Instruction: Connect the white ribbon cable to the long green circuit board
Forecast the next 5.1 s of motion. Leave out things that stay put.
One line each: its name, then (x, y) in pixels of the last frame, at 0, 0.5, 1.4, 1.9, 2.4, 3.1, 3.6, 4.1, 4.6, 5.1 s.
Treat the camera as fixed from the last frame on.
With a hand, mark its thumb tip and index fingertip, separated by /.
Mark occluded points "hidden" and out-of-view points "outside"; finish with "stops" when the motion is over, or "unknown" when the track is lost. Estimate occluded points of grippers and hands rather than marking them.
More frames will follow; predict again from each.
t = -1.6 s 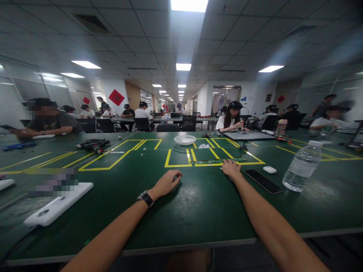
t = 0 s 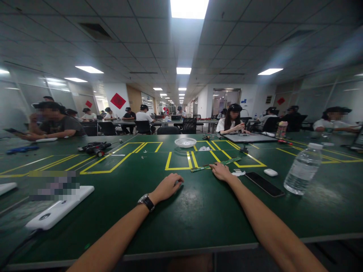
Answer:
long green circuit board: (216, 165) (203, 174) (207, 170) (198, 172) (197, 189) (194, 188) (192, 182) (191, 182) (192, 181) (194, 179)
white ribbon cable: (238, 174) (238, 174) (238, 174) (238, 174) (232, 174) (222, 175) stops
left hand: (181, 183)/(184, 183) (181, 183)/(184, 183) (184, 181)/(185, 180) (199, 162)/(199, 165) (194, 164)/(194, 165) (197, 166)/(198, 167) (194, 168)/(195, 170) stops
right hand: (213, 169)/(209, 166) (201, 168)/(202, 166) (208, 173)/(207, 168) (199, 170)/(199, 169) (225, 165)/(226, 163) (221, 171)/(225, 170) (221, 171)/(220, 169) (215, 171)/(213, 170) (215, 168)/(214, 167) (215, 167)/(215, 169)

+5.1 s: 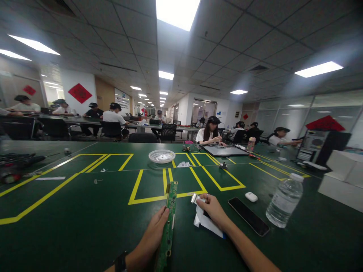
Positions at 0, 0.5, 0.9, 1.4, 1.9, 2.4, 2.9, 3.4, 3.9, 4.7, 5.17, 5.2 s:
long green circuit board: (168, 227) (168, 225) (167, 217) (165, 226) (167, 223) (168, 226) (166, 227) (166, 231) stops
white ribbon cable: (204, 219) (203, 223) (193, 210) (184, 233) (196, 229) (195, 227) (195, 228) (195, 230) (194, 231) (195, 230) (193, 227) (193, 227)
left hand: (170, 207)/(174, 208) (173, 201)/(176, 208) (179, 193)/(180, 196) (178, 194)/(179, 195) (179, 194)/(181, 195) stops
right hand: (197, 200)/(197, 201) (194, 202)/(193, 203) (186, 193)/(187, 198) (181, 205)/(180, 208) (183, 201)/(185, 210) (183, 201)/(185, 209) (182, 202)/(184, 211) stops

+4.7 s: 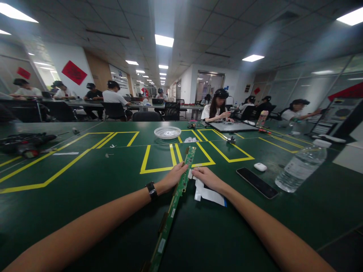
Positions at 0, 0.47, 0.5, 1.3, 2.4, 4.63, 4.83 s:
long green circuit board: (177, 196) (178, 194) (178, 194) (185, 179) (203, 156) (203, 154) (196, 159)
white ribbon cable: (206, 193) (205, 191) (206, 191) (221, 184) (215, 171) (220, 169) (220, 169)
left hand: (189, 166)/(191, 168) (189, 165)/(190, 167) (189, 165)/(190, 167) (165, 159)/(165, 152) (189, 246)/(200, 246) unknown
right hand: (191, 172)/(191, 179) (190, 171)/(192, 178) (190, 171)/(192, 178) (207, 163)/(207, 162) (215, 156)/(213, 155) (199, 159)/(197, 154) (195, 165)/(191, 162)

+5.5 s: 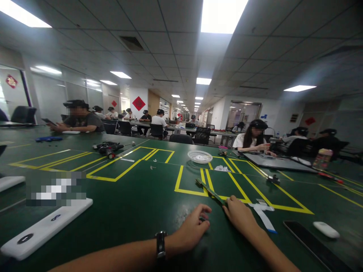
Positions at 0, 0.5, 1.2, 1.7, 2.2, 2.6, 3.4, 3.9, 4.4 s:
long green circuit board: (220, 201) (201, 209) (200, 213) (198, 214) (198, 215) (198, 215) (198, 227) stops
white ribbon cable: (263, 215) (263, 215) (235, 210) (237, 214) (230, 232) (226, 236) (230, 236) (230, 235) (232, 240)
left hand: (208, 222)/(212, 212) (199, 191)/(200, 194) (200, 194)/(200, 196) (205, 197)/(202, 199) (202, 193)/(203, 197) (202, 193)/(205, 198) (205, 196)/(206, 202) (205, 199)/(206, 201) (207, 202)/(208, 202)
right hand: (224, 206)/(227, 206) (207, 214)/(204, 207) (236, 203)/(236, 203) (235, 202)/(235, 202) (213, 206)/(214, 208) (211, 206)/(210, 212) (211, 207)/(210, 213) (211, 207)/(212, 215) (210, 209)/(211, 220)

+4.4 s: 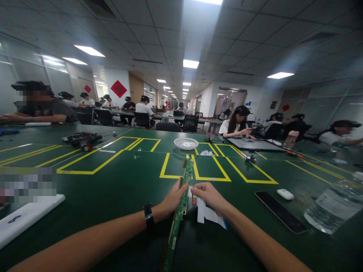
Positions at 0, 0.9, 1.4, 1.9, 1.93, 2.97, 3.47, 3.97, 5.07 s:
long green circuit board: (180, 209) (181, 209) (190, 203) (214, 183) (214, 183) (218, 175) stops
white ribbon cable: (208, 213) (207, 213) (204, 206) (232, 196) (232, 196) (229, 194) (234, 193) hidden (237, 187)
left hand: (189, 183)/(191, 184) (189, 184)/(191, 183) (184, 178)/(187, 181) (179, 178)/(180, 176) (179, 179)/(180, 176) (185, 183)/(188, 181) (186, 185)/(188, 182) (188, 186)/(190, 184) (188, 187)/(191, 185)
right hand: (192, 189)/(193, 199) (190, 188)/(191, 195) (198, 181)/(200, 191) (231, 176)/(233, 177) (230, 176)/(231, 176) (231, 175)/(233, 170) (236, 177)/(236, 172) (225, 177)/(224, 173) (221, 177)/(220, 172)

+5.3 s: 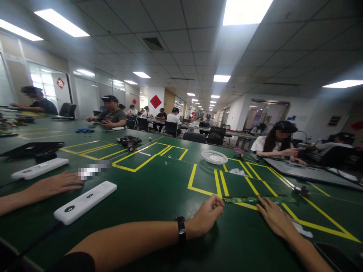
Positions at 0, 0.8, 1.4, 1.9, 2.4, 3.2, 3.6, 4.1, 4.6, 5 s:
long green circuit board: (258, 200) (255, 206) (256, 209) (223, 213) (210, 222) (209, 224) (208, 226) (208, 231) stops
white ribbon cable: (302, 230) (302, 230) (302, 230) (302, 230) (267, 225) (233, 219) (244, 239) (245, 247) (251, 247) (251, 249)
left hand: (223, 209)/(224, 207) (221, 207)/(224, 206) (221, 208)/(224, 207) (219, 197)/(218, 195) (216, 197)/(216, 199) (216, 197)/(217, 199) (217, 197)/(218, 200) (222, 202)/(220, 200) stops
right hand: (260, 205)/(260, 197) (251, 205)/(252, 200) (256, 211)/(253, 208) (224, 214)/(223, 213) unknown

